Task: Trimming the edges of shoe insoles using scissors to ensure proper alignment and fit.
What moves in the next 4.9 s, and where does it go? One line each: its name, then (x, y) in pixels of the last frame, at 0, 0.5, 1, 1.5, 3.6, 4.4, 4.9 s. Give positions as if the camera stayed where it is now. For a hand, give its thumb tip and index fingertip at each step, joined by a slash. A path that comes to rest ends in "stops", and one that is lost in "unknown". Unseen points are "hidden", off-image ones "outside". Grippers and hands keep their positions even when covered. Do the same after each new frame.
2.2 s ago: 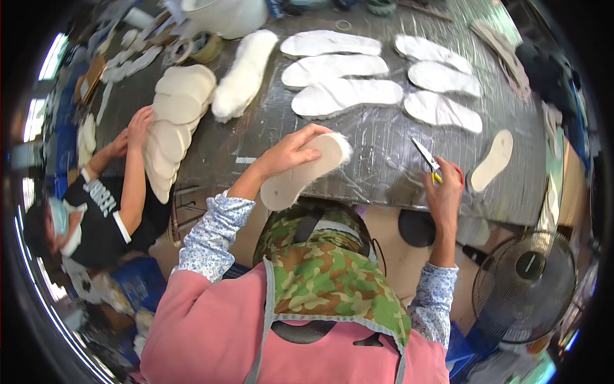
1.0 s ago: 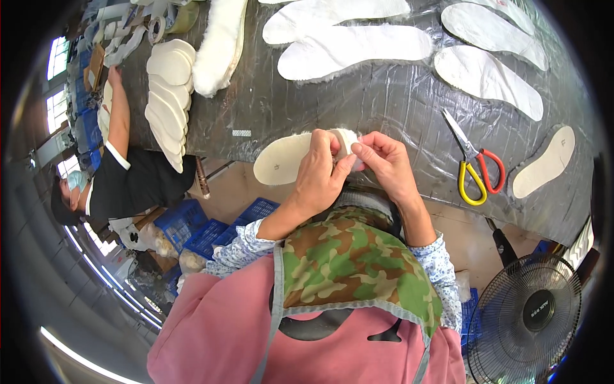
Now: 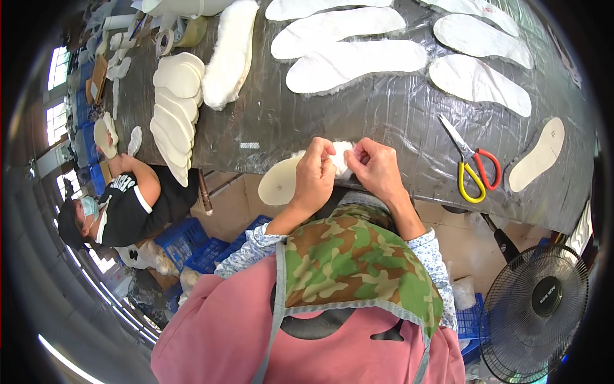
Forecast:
beige insole with white fur lining: (305, 173) (304, 169) (306, 166) (315, 157) stops
left hand: (326, 159)/(330, 151) (343, 154)/(340, 147) (262, 177)/(259, 162) (332, 148)/(327, 123) (334, 173)/(352, 158) unknown
right hand: (348, 153)/(359, 158) (354, 151)/(362, 154) (361, 144)/(367, 146) (372, 141)/(385, 136) (368, 146)/(373, 148) (366, 158)/(375, 152) (364, 151)/(371, 148)

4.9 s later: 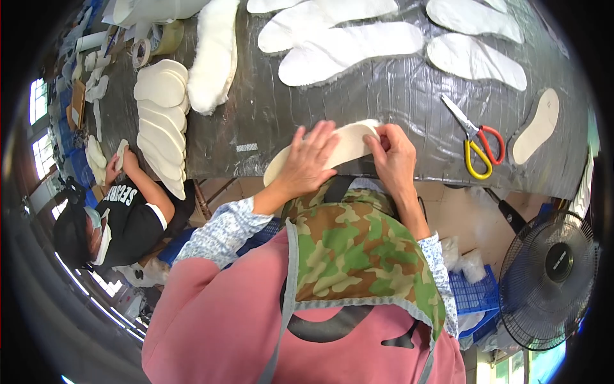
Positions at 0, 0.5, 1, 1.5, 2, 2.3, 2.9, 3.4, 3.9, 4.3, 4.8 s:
beige insole with white fur lining: (321, 151) (327, 150) (340, 152) (335, 149) (341, 148) stops
left hand: (333, 168)/(338, 137) (317, 173)/(313, 141) (361, 126)/(370, 110) (370, 134)/(379, 131) (370, 133)/(385, 131) (365, 135)/(379, 123) (366, 142)/(377, 133) stops
right hand: (368, 138)/(375, 135) (373, 141)/(382, 139) (374, 155)/(379, 148) (372, 167)/(375, 157) (375, 155)/(384, 144) (380, 149)/(390, 139) (386, 142)/(390, 138) (388, 144)/(394, 134) (389, 145)/(395, 136) (397, 147)/(403, 139) (384, 157)/(392, 154)

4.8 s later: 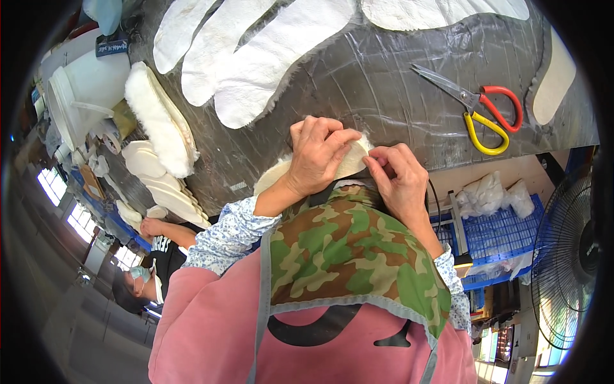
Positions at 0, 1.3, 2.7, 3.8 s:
beige insole with white fur lining: (314, 165) (317, 164) (275, 280) (322, 170)
left hand: (347, 147)/(355, 137) (304, 188)/(287, 156) (223, 260)/(207, 222) (204, 156)/(181, 121)
right hand: (368, 160)/(376, 155) (328, 168)/(329, 113) (202, 314)/(206, 294) (372, 183)/(350, 148)

